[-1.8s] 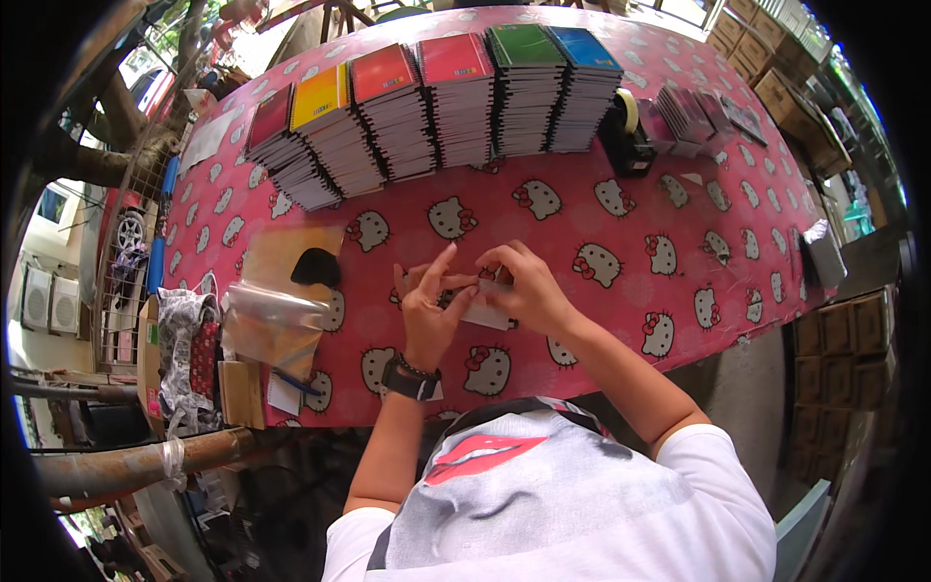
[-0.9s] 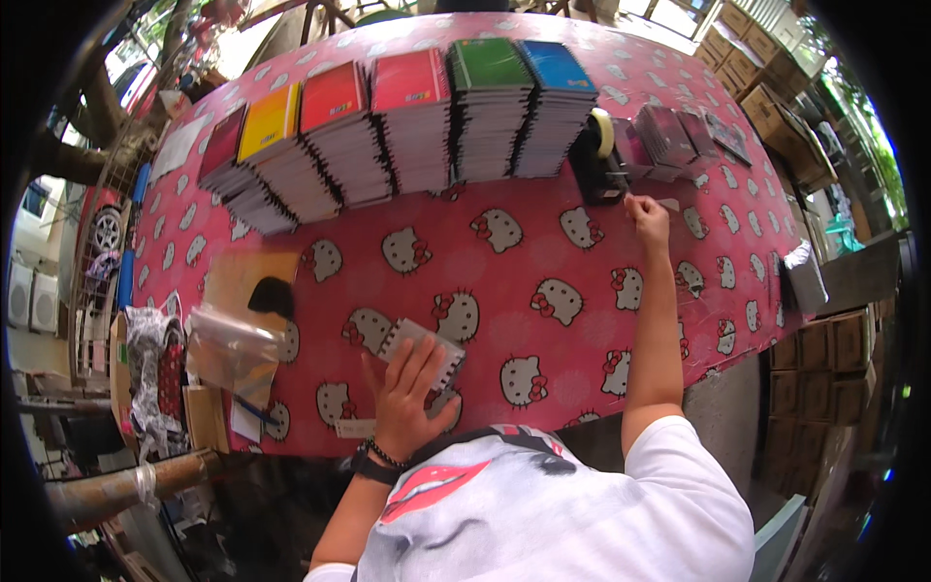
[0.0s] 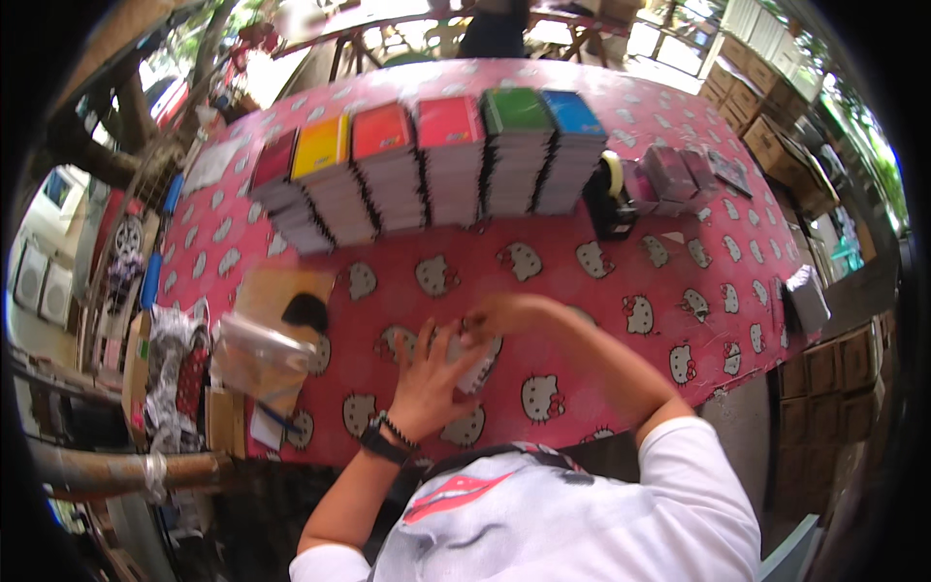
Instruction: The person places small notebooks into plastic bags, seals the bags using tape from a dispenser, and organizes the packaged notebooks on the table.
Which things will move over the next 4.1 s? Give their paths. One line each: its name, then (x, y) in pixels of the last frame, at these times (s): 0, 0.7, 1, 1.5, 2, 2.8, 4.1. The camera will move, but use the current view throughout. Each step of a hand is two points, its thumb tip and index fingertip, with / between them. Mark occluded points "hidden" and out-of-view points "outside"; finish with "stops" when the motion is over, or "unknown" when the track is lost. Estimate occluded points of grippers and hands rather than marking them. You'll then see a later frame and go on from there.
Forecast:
plastic-wrapped notebook pack: (470, 358) (654, 168) (641, 175) stops
clear plastic bag: hidden hidden hidden (236, 354) (237, 337) (440, 357) (426, 354)
black stone paperweight: (305, 311) (305, 311) (305, 311) (305, 311) (305, 311) (305, 311) (268, 320)
left hand: (472, 405)/(485, 349) (534, 277)/(499, 218) (382, 354)/(363, 339) (309, 444)/(308, 440) (306, 374)/(280, 354) (387, 370)/(375, 347) (294, 331)/(277, 315)
right hand: (463, 344)/(477, 336) (634, 189)/(671, 160) (640, 178)/(657, 159) (293, 393)/(287, 379) (280, 263)/(278, 269) (469, 363)/(466, 342) (273, 217)/(261, 199)

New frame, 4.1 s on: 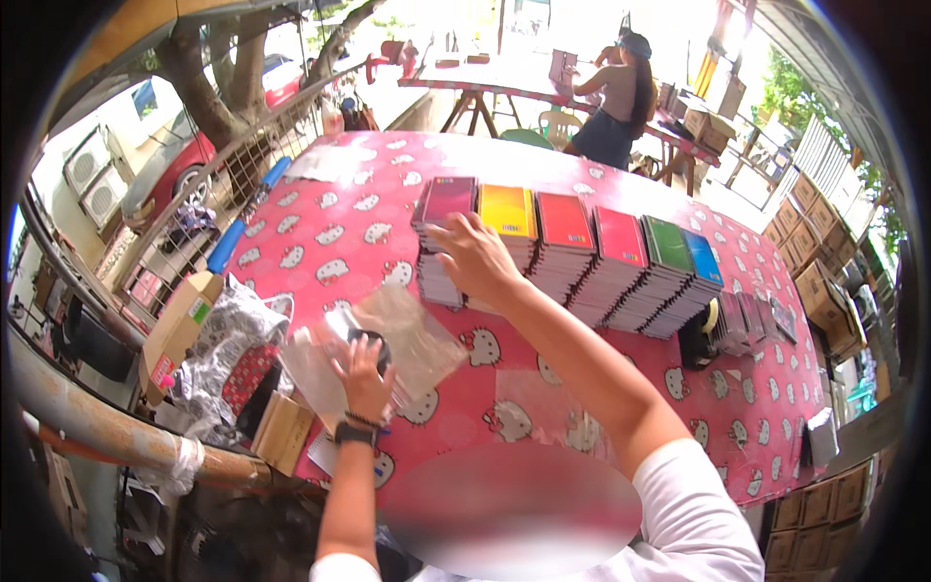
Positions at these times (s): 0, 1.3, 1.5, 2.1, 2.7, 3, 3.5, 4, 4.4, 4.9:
purple spiral notebook: (448, 201) (448, 204) (391, 337) (526, 440) (520, 439) (526, 437) (523, 435) (523, 436) hidden hidden
yellow spiral notebooks: (505, 210) (505, 210) (505, 210) (505, 211) (515, 213) (558, 351) (514, 187) (520, 219) (517, 440) (526, 441)
left hand: (393, 369)/(380, 347) (411, 425)/(392, 399) (390, 386)/(354, 349) (518, 436)/(511, 427) (505, 431)/(506, 428) (505, 421)/(513, 423) (510, 427)/(515, 425) (496, 415)/(515, 424) (515, 435)/(519, 424) (516, 433)/(515, 428)
right hand: (440, 256)/(435, 233) (437, 204)/(433, 204) (402, 299)/(394, 300) (512, 210)/(525, 184) (528, 203)/(532, 176) (572, 347)/(575, 325) (524, 162)/(521, 156) (546, 213)/(545, 184) (550, 472)/(541, 468) (571, 207)/(584, 201)

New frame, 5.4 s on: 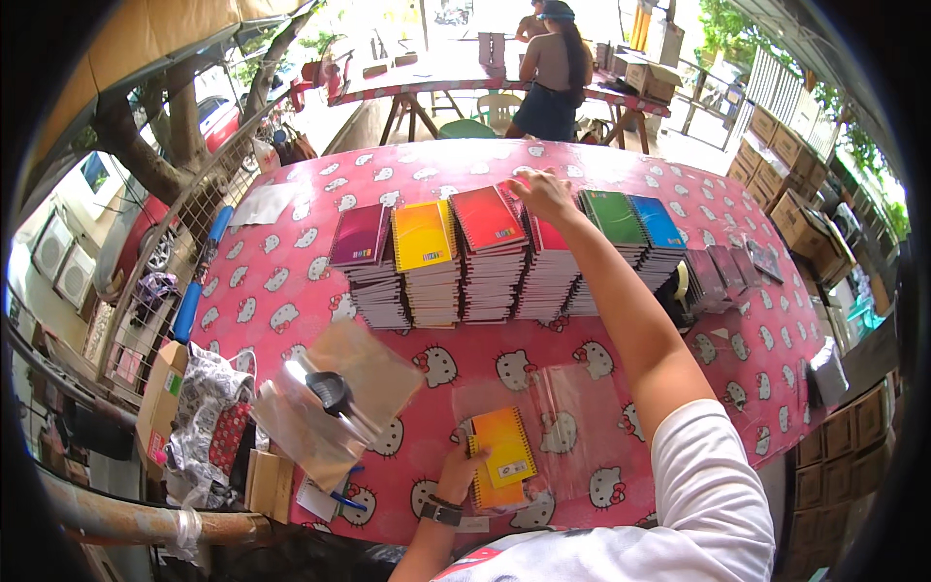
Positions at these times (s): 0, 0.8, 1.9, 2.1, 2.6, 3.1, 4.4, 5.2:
yellow spiral notebooks: (500, 453) (507, 497) (505, 496) (503, 498) hidden hidden hidden hidden
red spiral notebooks: (487, 217) (502, 453) (509, 456) (512, 469) (519, 432) (516, 428) (522, 424) hidden
pink spiral notebook: (547, 233) (547, 233) (568, 309) (537, 410) (502, 474) (505, 470) (478, 446) hidden
green spiral notebooks: (614, 217) (614, 217) (614, 217) (614, 217) (614, 217) (610, 218) (517, 465) hidden
blue spiral notebooks: (658, 223) (658, 223) (658, 223) (658, 223) (658, 223) (658, 223) (668, 215) (559, 443)
left hand: (489, 446)/(488, 440) (486, 430)/(494, 423) (500, 441)/(493, 430) (491, 431)/(490, 428) (496, 447)/(488, 432) (494, 443)/(487, 431) (503, 453)/(489, 430) (546, 483)/(536, 423)
right hand: (502, 187)/(520, 177) (537, 466)/(529, 466) (595, 280)/(589, 262) (561, 361)/(556, 335) (571, 342)/(577, 341) (602, 219)/(598, 219) (680, 218)/(693, 218) (570, 475)/(575, 415)

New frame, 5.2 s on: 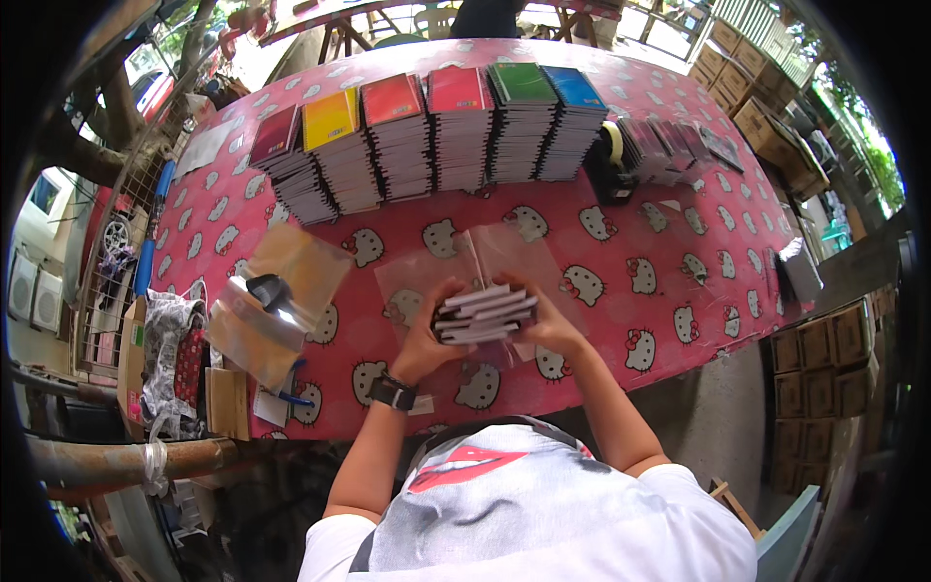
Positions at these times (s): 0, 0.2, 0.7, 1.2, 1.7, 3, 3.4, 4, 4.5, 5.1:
clear plastic bag: (470, 284) (470, 284) (470, 284) (476, 294) (473, 291) (487, 293) (481, 299) (466, 296) (470, 299) (474, 295)
left hand: (477, 347)/(457, 281) (483, 332)/(450, 270) (488, 343)/(459, 296) (471, 284)/(465, 286) (459, 311)/(448, 309) (506, 268)/(484, 289) (489, 258)/(481, 280) (501, 312)/(437, 277) (479, 310)/(438, 286) (478, 310)/(450, 288)
right hand: (504, 338)/(501, 273) (491, 329)/(490, 268) (488, 346)/(485, 288) (554, 280)/(556, 267) (551, 282)/(553, 275) (548, 300)/(552, 308) (559, 302)/(565, 307) (503, 356)/(490, 346) (538, 297)/(546, 272) (552, 303)/(552, 291)

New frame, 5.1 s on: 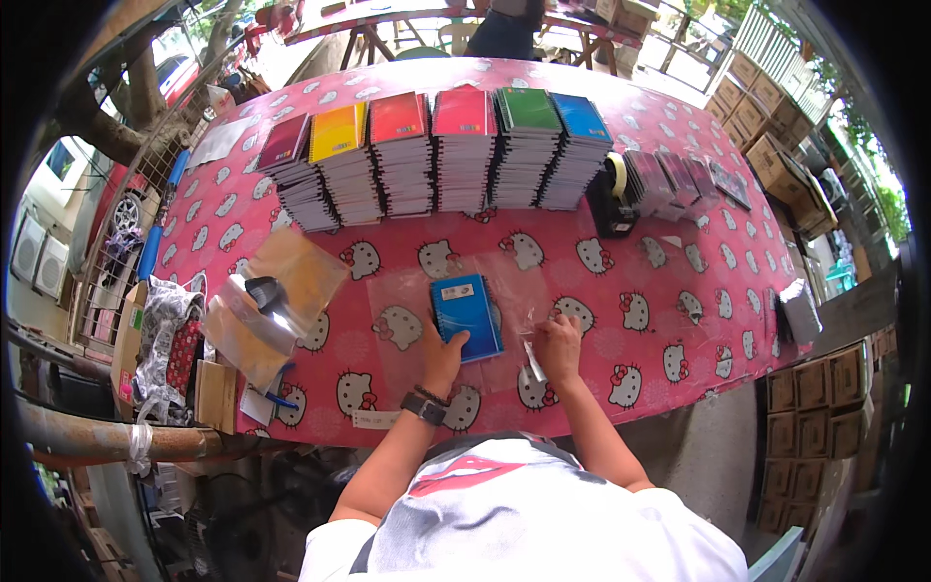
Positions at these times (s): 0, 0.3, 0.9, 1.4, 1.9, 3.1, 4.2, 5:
left hand: (465, 333)/(440, 309) (461, 323)/(420, 309) (483, 261)/(445, 223) (476, 337)/(430, 307) (457, 328)/(430, 307) (458, 343)/(425, 322) (459, 270)/(454, 283) (467, 309)/(456, 301)
right hand: (540, 332)/(541, 321) (538, 327)/(545, 317) (489, 364)/(474, 342) (489, 329)/(488, 314) (460, 333)/(475, 300) (467, 243)/(468, 241) (481, 354)/(486, 314) (482, 327)/(497, 296)

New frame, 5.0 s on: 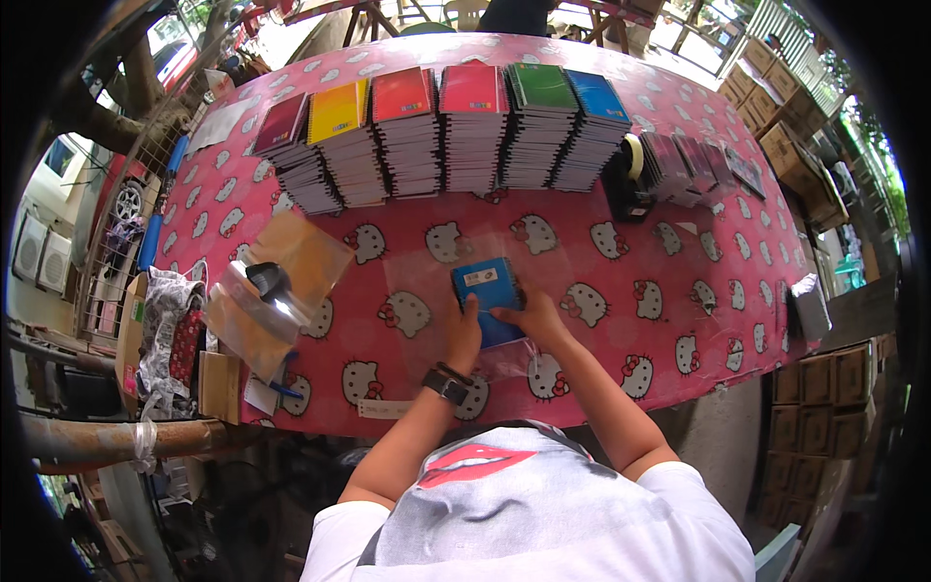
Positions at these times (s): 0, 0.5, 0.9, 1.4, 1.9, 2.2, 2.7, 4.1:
clear plastic bag: (477, 301) (467, 308) (458, 305) (458, 303) (452, 300) (465, 306) (473, 300) (485, 315)
left hand: (479, 294)/(466, 286) (471, 300)/(460, 297) (411, 307)/(400, 297) (413, 309)/(409, 300) (405, 318)/(395, 296) (461, 305)/(414, 264) (459, 310)/(434, 274) (468, 322)/(460, 281)
right hand: (494, 314)/(509, 281) (487, 318)/(491, 274) (479, 318)/(482, 279) (470, 319)/(472, 275) (451, 316)/(458, 300) (436, 301)/(457, 303) (448, 301)/(460, 302) (503, 338)/(494, 277)

